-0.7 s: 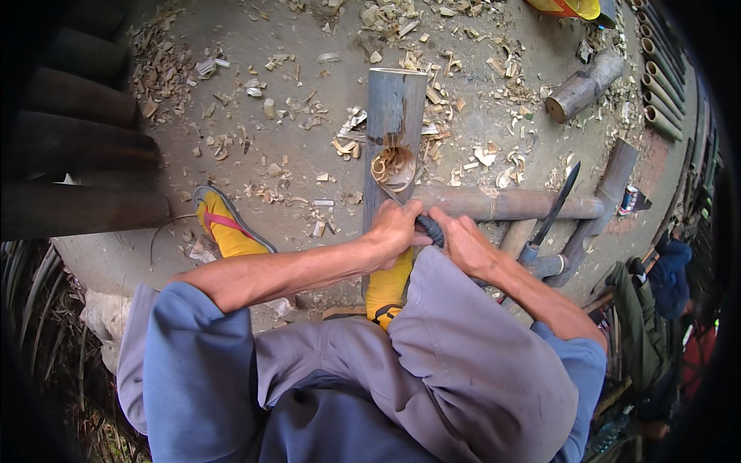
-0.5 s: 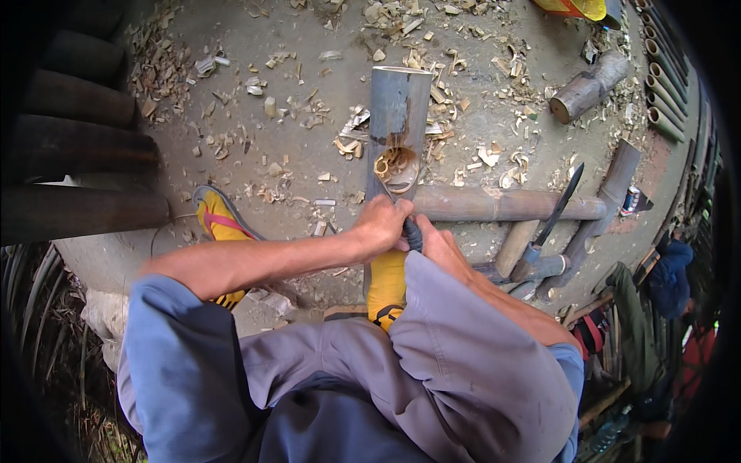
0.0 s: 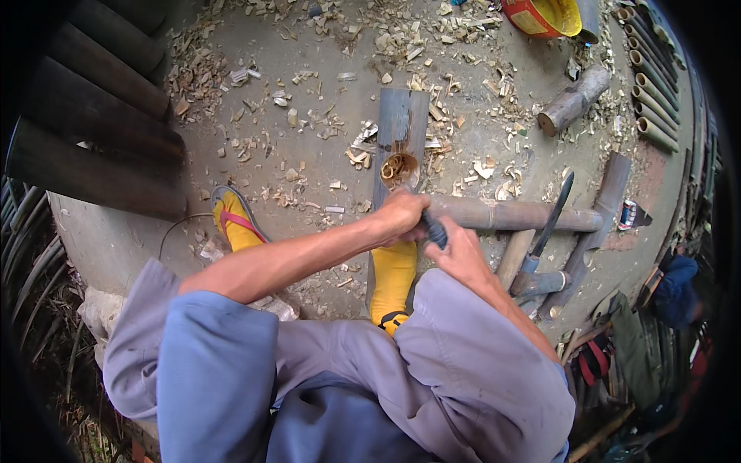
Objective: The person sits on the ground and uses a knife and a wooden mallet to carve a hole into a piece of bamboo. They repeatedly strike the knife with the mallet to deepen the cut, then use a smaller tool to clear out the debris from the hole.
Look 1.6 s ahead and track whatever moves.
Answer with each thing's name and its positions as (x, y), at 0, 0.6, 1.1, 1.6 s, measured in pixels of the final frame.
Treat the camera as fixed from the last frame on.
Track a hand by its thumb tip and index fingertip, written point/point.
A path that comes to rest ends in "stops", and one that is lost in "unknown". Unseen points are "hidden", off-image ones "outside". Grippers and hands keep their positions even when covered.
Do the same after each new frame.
carving knife with dark wrapped handle: (428, 220) (436, 126) (425, 194) (345, 195)
left hand: (429, 194)/(426, 210) (406, 157)/(430, 152) (414, 240)/(407, 210) (324, 220)/(321, 197)
right hand: (432, 240)/(438, 224) (434, 142)/(440, 137) (436, 223)/(437, 181) (348, 205)/(337, 191)

